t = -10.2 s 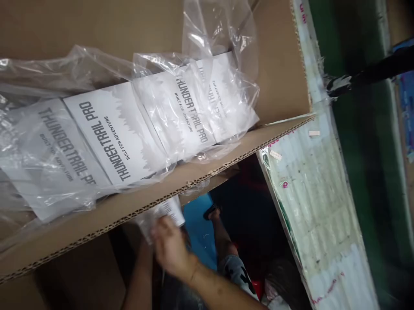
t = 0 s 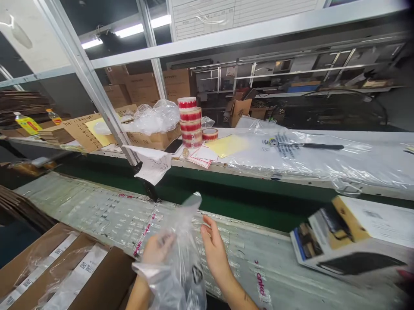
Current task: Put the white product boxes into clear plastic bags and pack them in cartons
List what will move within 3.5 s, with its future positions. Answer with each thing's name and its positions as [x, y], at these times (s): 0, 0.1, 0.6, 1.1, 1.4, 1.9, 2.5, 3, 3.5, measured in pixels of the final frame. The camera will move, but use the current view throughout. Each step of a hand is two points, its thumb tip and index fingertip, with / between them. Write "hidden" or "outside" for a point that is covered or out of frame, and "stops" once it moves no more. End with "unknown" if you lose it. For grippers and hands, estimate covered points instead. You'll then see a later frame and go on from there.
clear plastic bag: [178, 263] [167, 262] [177, 254] [219, 259] [207, 274] [256, 274] [338, 260] [363, 259] [329, 257]
left hand: [175, 232]/[173, 239] [162, 221]/[162, 228] [137, 202]/[135, 203] [205, 276]/[208, 245] [216, 231]/[217, 241] [284, 247]/[279, 251] [332, 260]/[322, 238] [358, 258]/[342, 246] unknown
right hand: [200, 231]/[199, 220] [195, 256]/[200, 231] [210, 245]/[211, 247] [221, 221]/[222, 240] [241, 232]/[239, 249] [315, 286]/[296, 267] [400, 261]/[377, 255] outside/[402, 276] outside

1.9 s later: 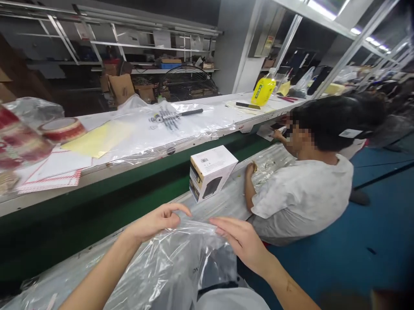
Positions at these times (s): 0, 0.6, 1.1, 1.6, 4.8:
clear plastic bag: [178, 267] [219, 195] [226, 185] [216, 195] [71, 305]
white product box: [212, 172] [212, 172] [212, 172] [212, 172] [112, 284]
left hand: [188, 219]/[190, 221] [216, 198]/[210, 184] [225, 185]/[219, 182] unknown
right hand: [214, 227]/[202, 223] [236, 173]/[230, 177] [255, 166]/[239, 180] [255, 199]/[258, 199] [151, 234]/[159, 235]

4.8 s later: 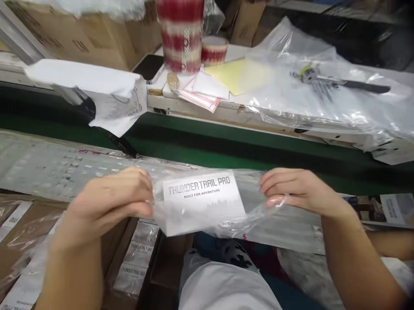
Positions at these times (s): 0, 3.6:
left hand: [145, 207]/[141, 210] [246, 131]/[257, 118]
right hand: [276, 200]/[272, 204] [358, 124]/[334, 124]

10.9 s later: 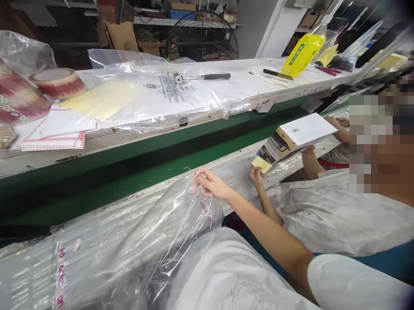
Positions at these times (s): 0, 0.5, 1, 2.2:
clear plastic bag: [165, 250] [139, 281] [135, 246] [220, 214]
right hand: [198, 178]/[195, 179] [162, 225]/[157, 230] [232, 262]/[223, 254] [288, 183]/[273, 151]

